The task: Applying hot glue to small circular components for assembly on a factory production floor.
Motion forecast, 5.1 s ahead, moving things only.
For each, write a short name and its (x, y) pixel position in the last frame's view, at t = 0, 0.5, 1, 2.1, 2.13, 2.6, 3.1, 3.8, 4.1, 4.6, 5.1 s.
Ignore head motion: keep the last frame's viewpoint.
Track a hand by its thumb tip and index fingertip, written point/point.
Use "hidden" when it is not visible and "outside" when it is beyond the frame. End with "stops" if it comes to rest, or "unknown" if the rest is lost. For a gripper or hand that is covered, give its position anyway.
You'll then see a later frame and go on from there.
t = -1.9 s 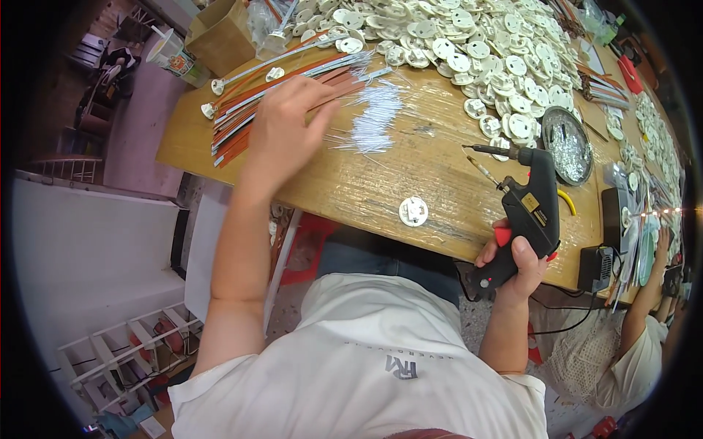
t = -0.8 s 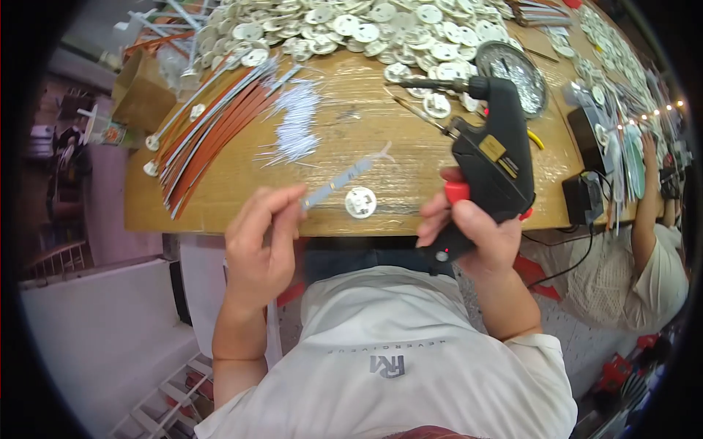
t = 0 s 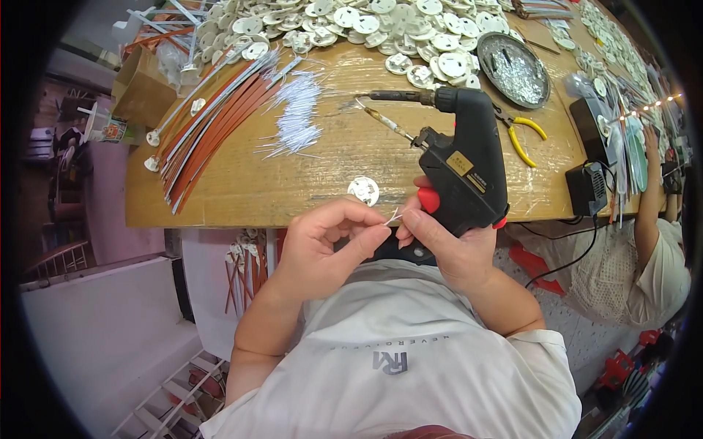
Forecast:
black soldering gun with red trigger: (466, 167) (423, 175) (436, 188) (482, 229) (483, 230) (480, 234) (481, 236) (493, 228) (491, 225) (501, 212) (483, 176)
thin LED strip with wire leads: (354, 234) (359, 256) (351, 260) (342, 223) stops
left hand: (380, 234)/(383, 221) (384, 265)/(387, 259) (377, 251)/(380, 245) (354, 214)/(354, 213) stops
right hand: (409, 216)/(417, 179) (399, 237)/(395, 205) (400, 243)/(399, 218) (472, 267)/(471, 246) (472, 267)/(471, 245) (471, 268)/(467, 246) (475, 268)/(465, 246) (474, 267)/(473, 248) (474, 264)/(470, 243) (481, 263)/(489, 186) (445, 233)/(435, 198)

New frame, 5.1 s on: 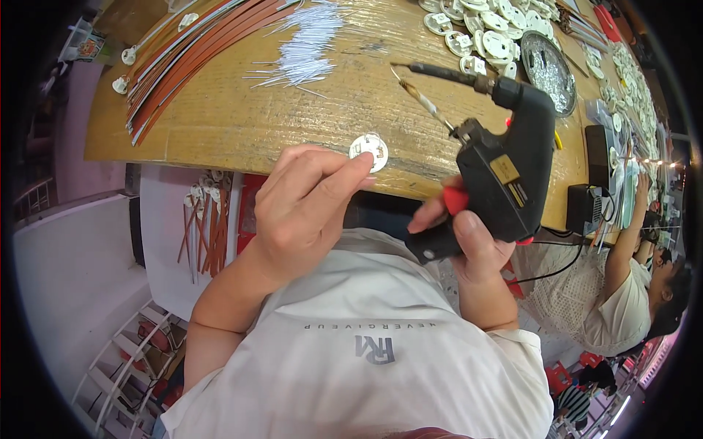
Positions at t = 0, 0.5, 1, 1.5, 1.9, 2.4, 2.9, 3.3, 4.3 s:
black soldering gun with red trigger: (510, 168) (454, 138) (500, 126) (516, 153) (510, 156) (508, 155) (503, 156) (502, 158) (471, 198)
thin LED strip with wire leads: (336, 180) (337, 173) (338, 166) (353, 154) (352, 157) hidden hidden hidden (349, 153)
left hand: (355, 183)/(368, 156) (359, 186)/(371, 175) (362, 160)/(366, 154) (357, 152)/(364, 152) (355, 156)/(362, 153) (356, 155)/(364, 152) (351, 155)/(358, 152) (349, 154)/(357, 151) (354, 156)/(364, 152)
right hand: (459, 219)/(447, 177) (390, 185)/(406, 146) (454, 170)/(447, 138) (482, 194)/(469, 156) (476, 197)/(465, 158) (472, 198)/(464, 157) (467, 198)/(463, 161) (462, 204)/(457, 173) (450, 254)/(446, 207)

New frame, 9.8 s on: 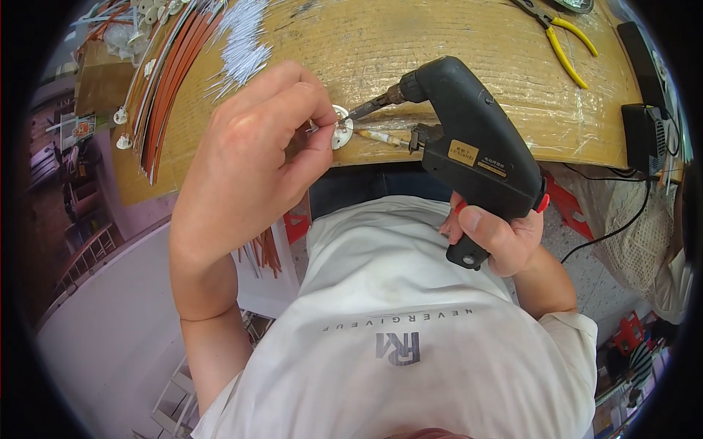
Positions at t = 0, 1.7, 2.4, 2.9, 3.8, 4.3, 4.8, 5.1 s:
black soldering gun with red trigger: (479, 143) (488, 138) (486, 139) (481, 145) (499, 136) (484, 143) stops

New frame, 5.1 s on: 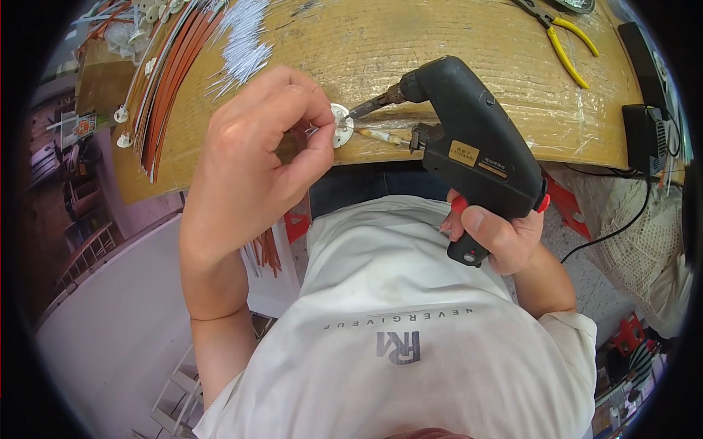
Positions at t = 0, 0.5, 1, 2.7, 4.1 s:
black soldering gun with red trigger: (479, 142) (493, 136) (483, 144) (520, 132) (555, 37)
right hand: (471, 218)/(454, 167) (478, 215)/(463, 173) (475, 219)/(458, 166) (498, 203)/(479, 161) (549, 96)/(517, 54)

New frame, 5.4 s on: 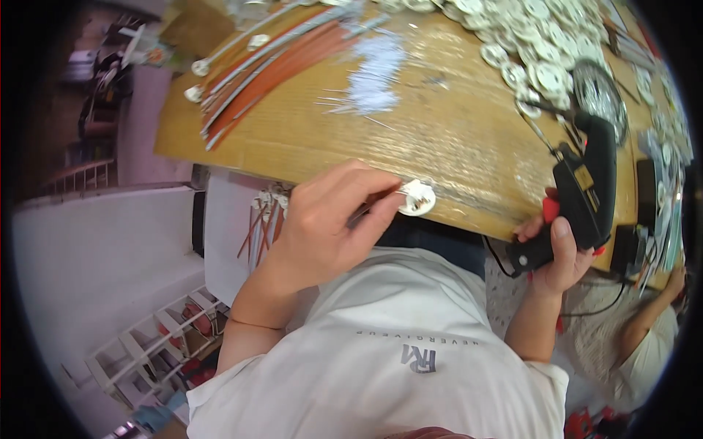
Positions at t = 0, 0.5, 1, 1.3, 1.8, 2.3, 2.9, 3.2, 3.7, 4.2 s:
black soldering gun with red trigger: (582, 189) (587, 168) (586, 174) (593, 169) (585, 178) (586, 184) (589, 182) stops
white round plastic component: (416, 198) (273, 214) (282, 204) hidden hidden hidden hidden hidden hidden hidden
thin LED strip with wire leads: (362, 211) (246, 218) hidden hidden hidden hidden hidden hidden hidden hidden
white round plastic component: hidden hidden hidden outside (418, 1) (428, 73) (419, 164) (414, 174) stops
left hand: (391, 198)/(389, 185) (262, 214)/(264, 212) (289, 211)/(283, 206) (329, 194)/(334, 182) (417, 12)/(401, 1) (425, 88)/(403, 63) (414, 181)/(403, 158) (421, 187)/(421, 156) (413, 189)/(407, 163) (387, 123)/(380, 118)
right hand: (559, 219)/(559, 186) (569, 209)/(564, 177) (564, 209)/(559, 179) (576, 207)/(560, 176) (564, 210)/(560, 177) (561, 216)/(560, 180) stops

